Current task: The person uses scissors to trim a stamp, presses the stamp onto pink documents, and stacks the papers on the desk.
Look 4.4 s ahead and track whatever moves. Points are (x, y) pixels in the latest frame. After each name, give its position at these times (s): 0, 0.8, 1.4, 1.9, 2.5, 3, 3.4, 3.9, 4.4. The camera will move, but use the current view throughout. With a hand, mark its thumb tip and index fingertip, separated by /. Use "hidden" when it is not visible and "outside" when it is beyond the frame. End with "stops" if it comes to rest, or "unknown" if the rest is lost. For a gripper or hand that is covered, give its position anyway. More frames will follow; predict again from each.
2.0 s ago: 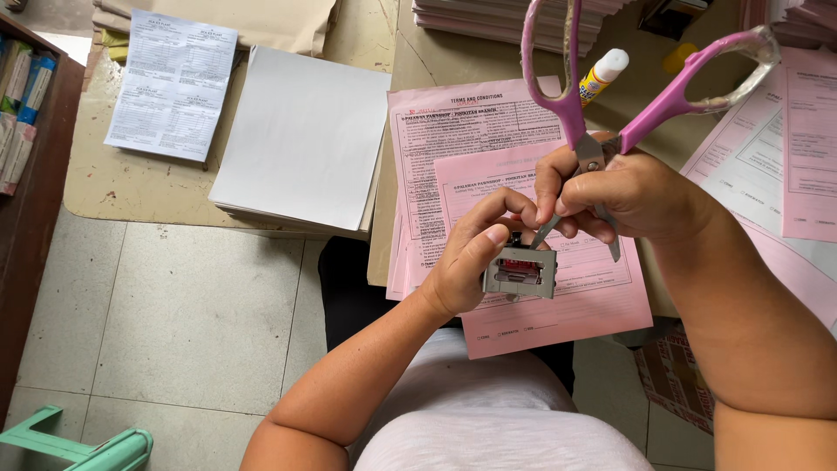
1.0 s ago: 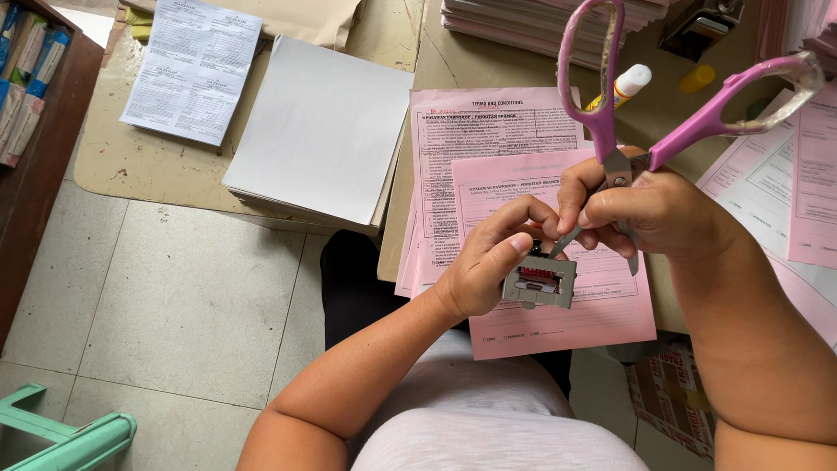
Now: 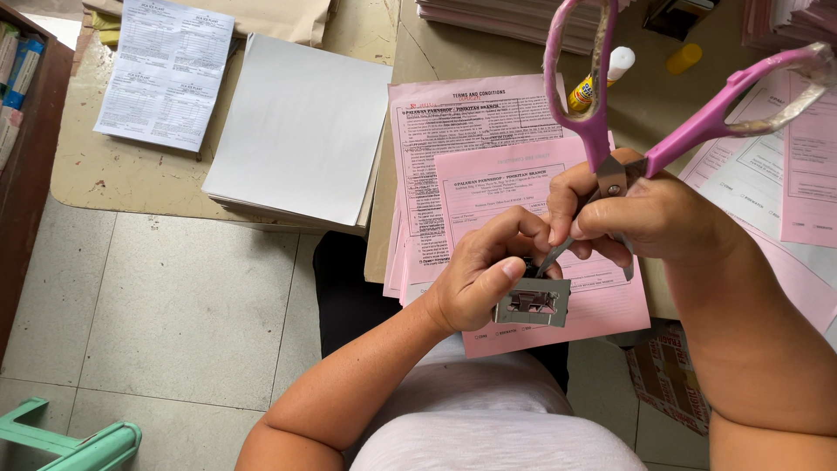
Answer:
pink-handled scissors: (613, 170) (618, 181) (615, 183) (616, 184) (619, 192) (620, 197) (617, 191) (601, 182) (577, 166)
metal numbering stamp: (534, 298) (527, 293) (526, 292) (527, 294) (531, 299) (535, 300) (526, 293) (519, 292) (514, 289)
left hand: (522, 260)/(541, 250) (513, 256)/(537, 251) (515, 256)/(537, 251) (515, 255)/(537, 251) (521, 260)/(546, 252) (526, 265)/(548, 256) (515, 258)/(536, 251) (510, 258)/(532, 253) (502, 253)/(524, 249)
right hand: (577, 227)/(560, 242) (579, 235)/(560, 248) (577, 235)/(559, 248) (578, 234)/(559, 247) (582, 244)/(560, 253) (583, 247)/(560, 256) (578, 242)/(557, 251) (567, 236)/(551, 248) (560, 224)/(545, 240)

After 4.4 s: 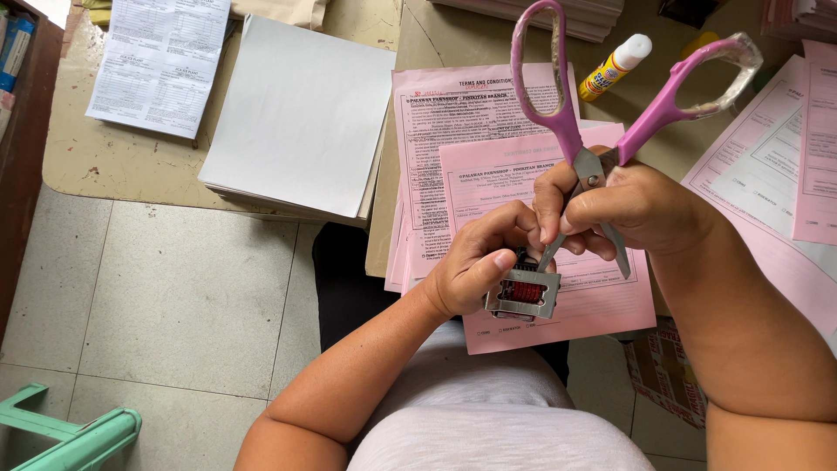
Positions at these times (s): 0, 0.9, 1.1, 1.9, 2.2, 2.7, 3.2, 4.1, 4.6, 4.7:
pink-handled scissors: (591, 162) (580, 161) (580, 162) (594, 161) (597, 157) (604, 161) (617, 156) (624, 168) stops
metal numbering stamp: (522, 289) (522, 290) (522, 290) (531, 291) (532, 292) (538, 299) (539, 298) (535, 295) stops
left hand: (511, 253)/(533, 248) (519, 262)/(542, 250) (519, 263)/(546, 251) (530, 263)/(552, 251) (528, 263)/(552, 251) (526, 262)/(544, 249) stops
right hand: (571, 222)/(554, 238) (558, 229)/(536, 237) (556, 229)/(532, 236) (568, 230)/(542, 235) (565, 229)/(542, 233) (572, 226)/(557, 238) (585, 218)/(566, 228) (584, 229)/(566, 239) stops

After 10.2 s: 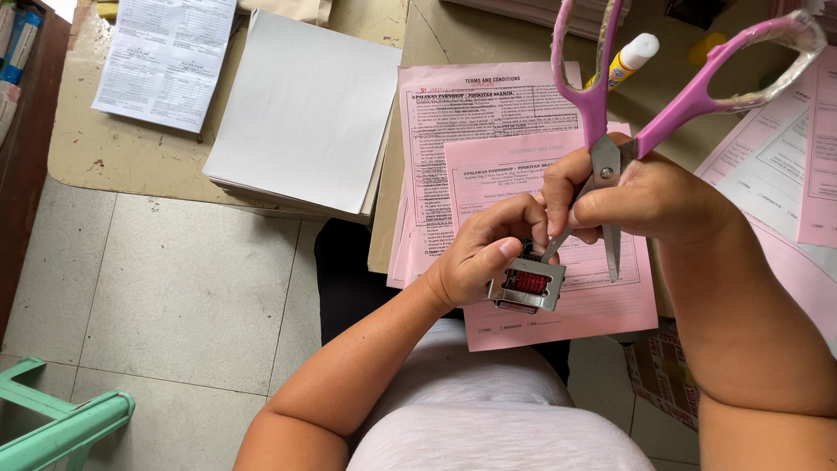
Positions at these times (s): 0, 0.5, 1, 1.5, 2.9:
pink-handled scissors: (608, 156) (610, 152) (612, 154) (698, 138) hidden
metal numbering stamp: (527, 280) (530, 280) (534, 287) (532, 289) (524, 115)
left hand: (519, 243)/(539, 244) (522, 244)/(540, 243) (525, 249)/(546, 242) (524, 253)/(545, 249) (569, 365)/(562, 293)
right hand: (581, 220)/(561, 235) (579, 218)/(560, 233) (582, 221)/(562, 234) (627, 204)/(610, 216) (516, 65)/(569, 82)

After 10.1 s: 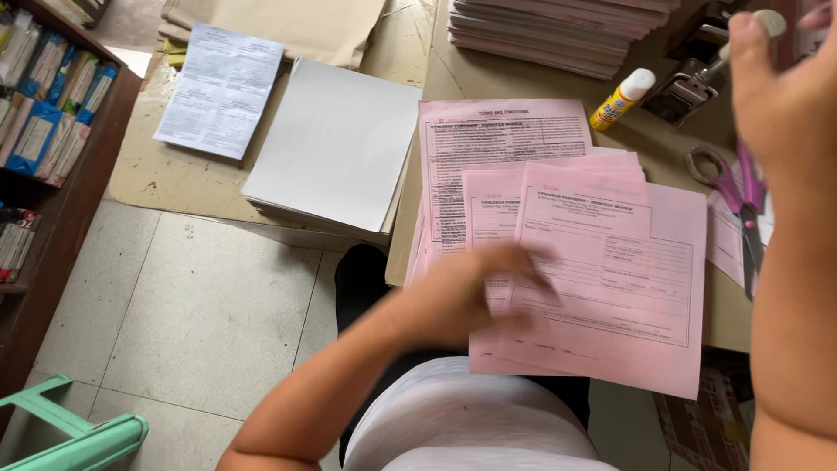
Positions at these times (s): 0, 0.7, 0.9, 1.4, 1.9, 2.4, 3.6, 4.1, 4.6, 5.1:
pink terms and conditions sheet: (500, 147) (500, 137) (414, 48) (712, 260) hidden hidden hidden hidden hidden hidden
pink printed form: (604, 277) (595, 261) (595, 261) (595, 261) (595, 261) (595, 261) (584, 235) (559, 208) (552, 235) (538, 228)
pink printed form: (492, 222) (492, 222) (492, 222) (492, 222) (492, 222) (492, 222) (597, 317) (685, 277) (766, 239) (766, 239)
left hand: (522, 299)/(538, 275) (441, 127)/(429, 128) (319, 47)/(322, 37) (589, 214)/(635, 220) (515, 118)/(531, 108) (603, 363)/(630, 307) (478, 304)/(569, 276) (480, 275)/(512, 280) (512, 330)/(525, 328) (503, 318)/(516, 314)
right hand: (713, 47)/(775, 20) (531, 283)/(531, 263) (533, 283)/(534, 265) (707, 253)/(753, 132) (677, 363)/(696, 331) (671, 391)/(684, 398) (638, 357)/(621, 358) unknown

